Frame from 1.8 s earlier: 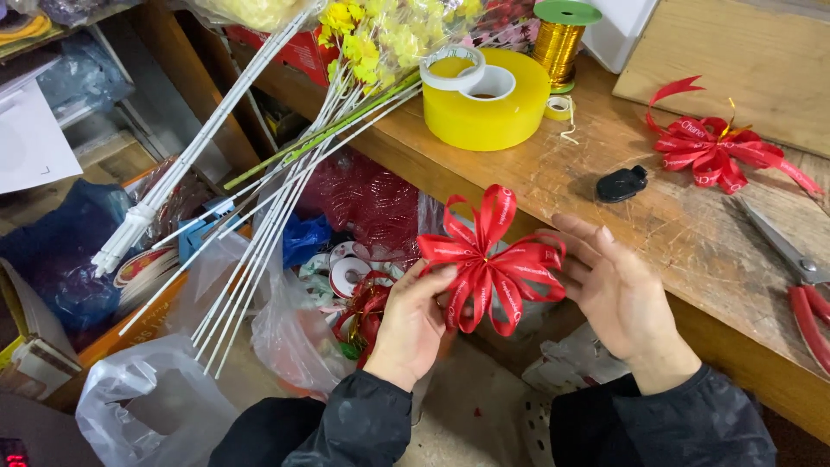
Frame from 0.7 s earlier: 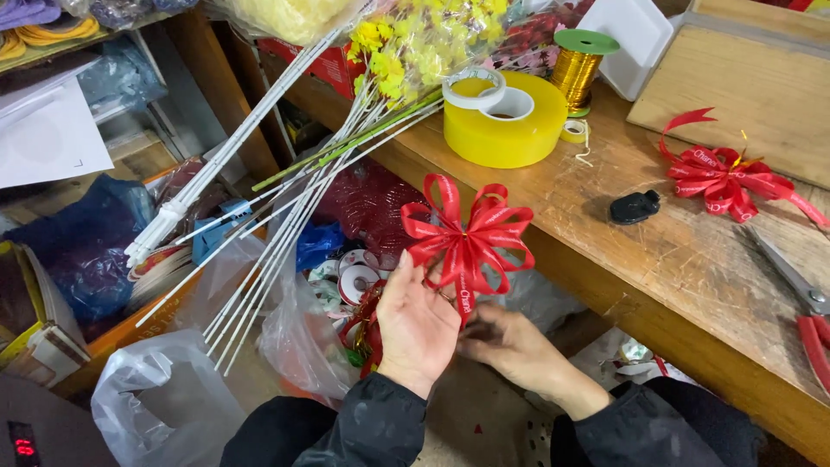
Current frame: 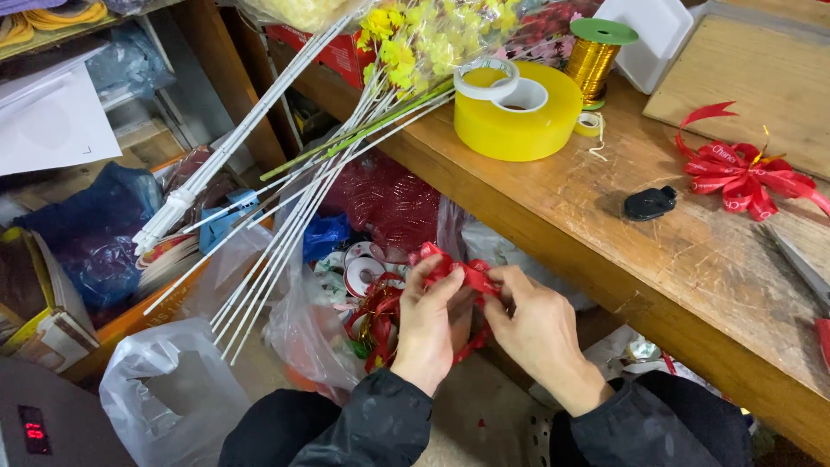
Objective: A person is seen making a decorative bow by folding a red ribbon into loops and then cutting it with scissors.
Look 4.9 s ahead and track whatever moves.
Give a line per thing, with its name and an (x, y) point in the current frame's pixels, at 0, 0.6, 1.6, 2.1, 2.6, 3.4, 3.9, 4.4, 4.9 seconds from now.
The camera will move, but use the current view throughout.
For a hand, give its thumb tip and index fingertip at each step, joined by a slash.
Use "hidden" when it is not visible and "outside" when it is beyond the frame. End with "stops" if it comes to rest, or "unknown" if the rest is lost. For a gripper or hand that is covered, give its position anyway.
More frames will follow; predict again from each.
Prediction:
red ribbon bow: (456, 275) (475, 302) (468, 290) (445, 265) (378, 245) (428, 241) (441, 248) (441, 249) (460, 280)
red-handled scissors: (820, 292) (820, 292) (820, 292) outside (817, 292) (506, 351) (503, 351) (506, 355) (571, 363)
left hand: (459, 271)/(441, 255) (470, 286)/(467, 272) (457, 286)/(459, 268) (439, 274)/(440, 240) (399, 279)/(396, 220) (439, 293)/(429, 219) (457, 302)/(449, 225) (456, 301)/(449, 224) (444, 339)/(483, 265)
right hand: (489, 302)/(492, 282) (494, 308)/(497, 294) (508, 319)/(512, 294) outside (829, 303)/outside (536, 397)/(490, 365) (526, 397)/(481, 376) (529, 393)/(494, 381) (613, 403)/(579, 343)

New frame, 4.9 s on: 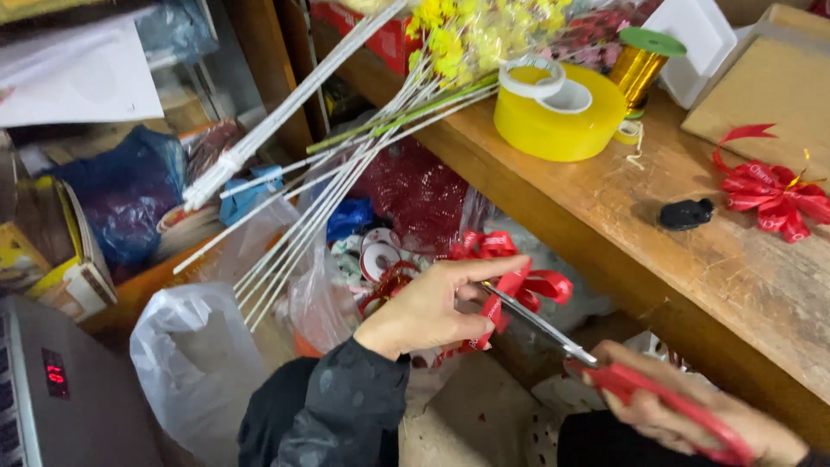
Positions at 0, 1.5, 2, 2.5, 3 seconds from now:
red ribbon bow: (506, 270) (550, 363) (542, 345) (532, 323) (533, 334)
red-handled scissors: (594, 366) (660, 409) (670, 412) (687, 400) (669, 402)
left hand: (485, 326)/(529, 258) (510, 418)/(585, 371) (513, 406)/(578, 346) (504, 379)/(546, 306) (504, 388)/(548, 311)
right hand: (637, 407)/(603, 347) (710, 452)/(670, 428) (726, 447)/(682, 422) (732, 427)/(693, 422) (716, 466)/(661, 416)

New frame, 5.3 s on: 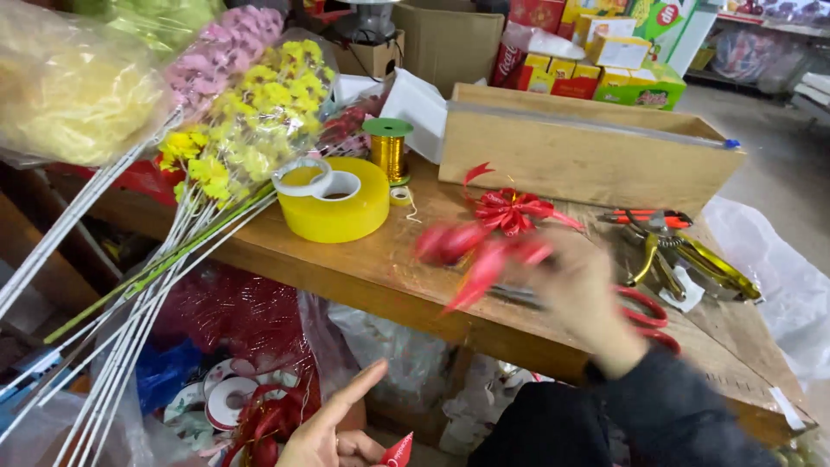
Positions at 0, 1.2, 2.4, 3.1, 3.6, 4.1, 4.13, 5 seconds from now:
red ribbon bow: (482, 253) (529, 247) hidden hidden hidden hidden hidden hidden
length of red printed ribbon: (397, 451) (315, 281) (301, 388) (240, 300) (176, 346) (221, 372) (214, 374) (276, 330)
left hand: outside/(383, 367) (330, 398)/(328, 361) (269, 417)/(287, 422) (218, 432)/(208, 358) (176, 362)/(187, 357) (203, 386)/(216, 380) (196, 387)/(211, 379) (262, 367)/(267, 356)
right hand: (519, 264)/(510, 253) (338, 242)/(325, 261) (268, 346)/(270, 395) (164, 96)/(166, 149) (264, 297)/(269, 309) (232, 365)/(217, 359) (232, 364)/(220, 360) (298, 316)/(302, 307)

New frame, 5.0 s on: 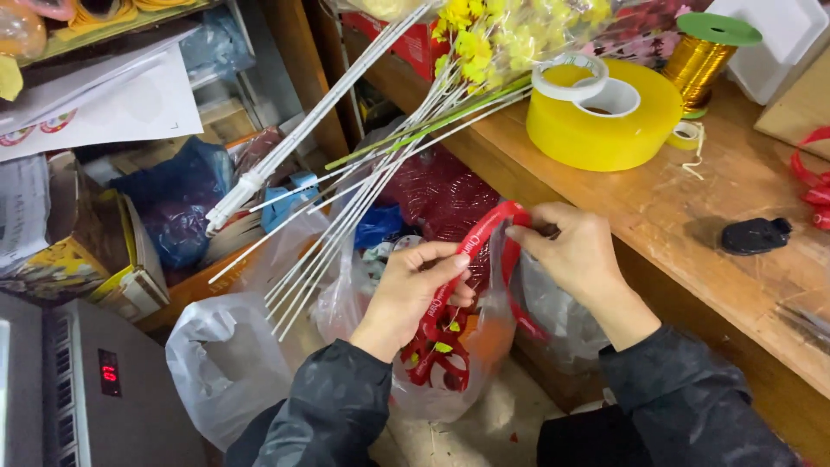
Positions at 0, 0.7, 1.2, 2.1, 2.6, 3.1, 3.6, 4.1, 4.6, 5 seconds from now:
left hand: (467, 260)/(471, 251) (476, 256)/(473, 251) (473, 249)/(472, 247) (483, 266)/(488, 250) (478, 259)/(481, 232) (482, 261)/(486, 235) (481, 261)/(487, 247) (475, 257)/(482, 237) (477, 264)/(490, 235) (473, 267)/(491, 235)
right hand: (510, 227)/(516, 219) (502, 232)/(496, 228) (489, 244)/(487, 241) (494, 239)/(497, 252) (492, 249)/(480, 252) (482, 252)/(484, 259) (488, 251)/(494, 260) (494, 249)/(487, 254) (491, 255)/(481, 259) (486, 255)/(480, 258)

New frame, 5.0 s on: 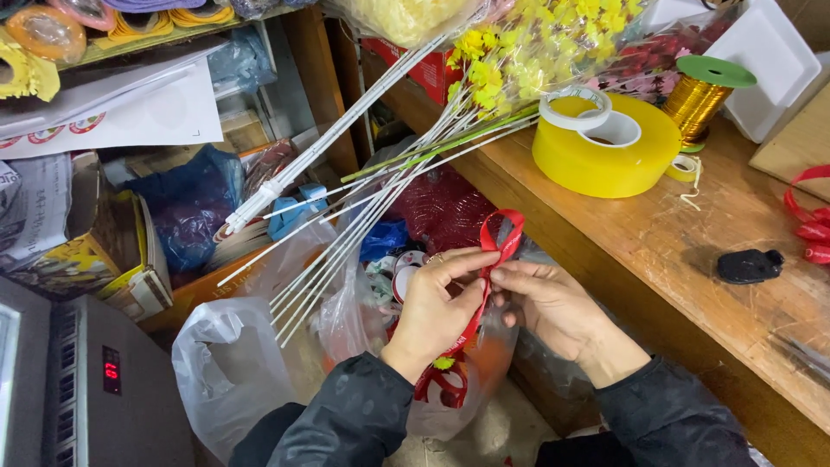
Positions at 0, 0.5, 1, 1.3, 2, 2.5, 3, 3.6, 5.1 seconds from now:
length of red printed ribbon: (494, 259) (499, 260) (550, 231) (559, 225) (499, 267) (502, 268) (501, 269) (501, 270) (575, 270)
left hand: (479, 283)/(498, 252) (484, 289)/(503, 254) (457, 270)/(462, 282) (452, 275)/(512, 295) (469, 268)/(456, 244) (484, 280)/(484, 251) (492, 287)/(491, 250) (495, 291)/(494, 245) (482, 293)/(492, 284)
right hand: (491, 272)/(484, 275) (486, 274)/(484, 279) (553, 232)/(543, 229) (566, 226)/(558, 220) (496, 271)/(492, 270) (500, 276)/(491, 269) (498, 272)/(488, 264) (496, 267)/(489, 257) (563, 288)/(556, 275)

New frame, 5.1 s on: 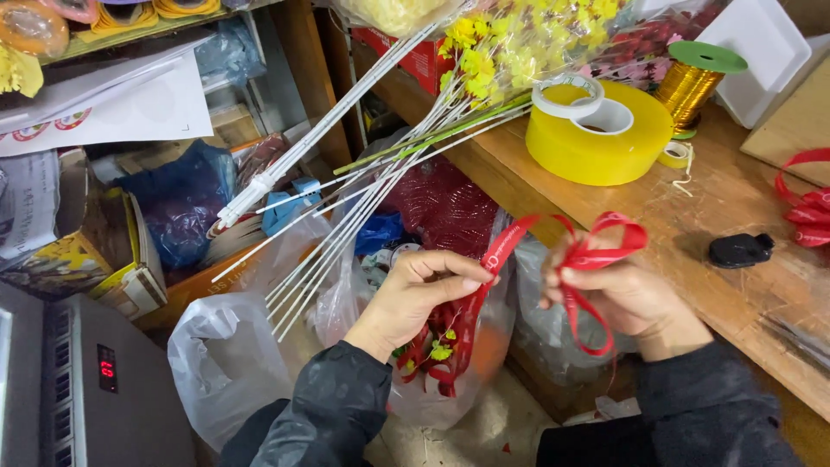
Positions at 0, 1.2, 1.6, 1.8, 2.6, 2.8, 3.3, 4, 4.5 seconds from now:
length of red printed ribbon: (571, 259) (501, 266) (498, 265) (498, 271) (569, 226) (565, 227) (557, 232) (520, 269) (507, 275)
left hand: (479, 284)/(489, 275) (485, 288)/(490, 243) (484, 290)/(491, 244) (483, 291)/(495, 246) (462, 279)/(496, 273) (473, 278)/(535, 291) (430, 255)/(453, 245) (451, 256)/(426, 250) (476, 279)/(474, 250)
right hand: (559, 278)/(552, 266) (491, 272)/(484, 246) (488, 272)/(484, 250) (484, 277)/(482, 258) (565, 227)/(565, 221) (563, 228)/(559, 222) (567, 227)/(572, 220) (514, 269)/(513, 255) (501, 279)/(499, 265)

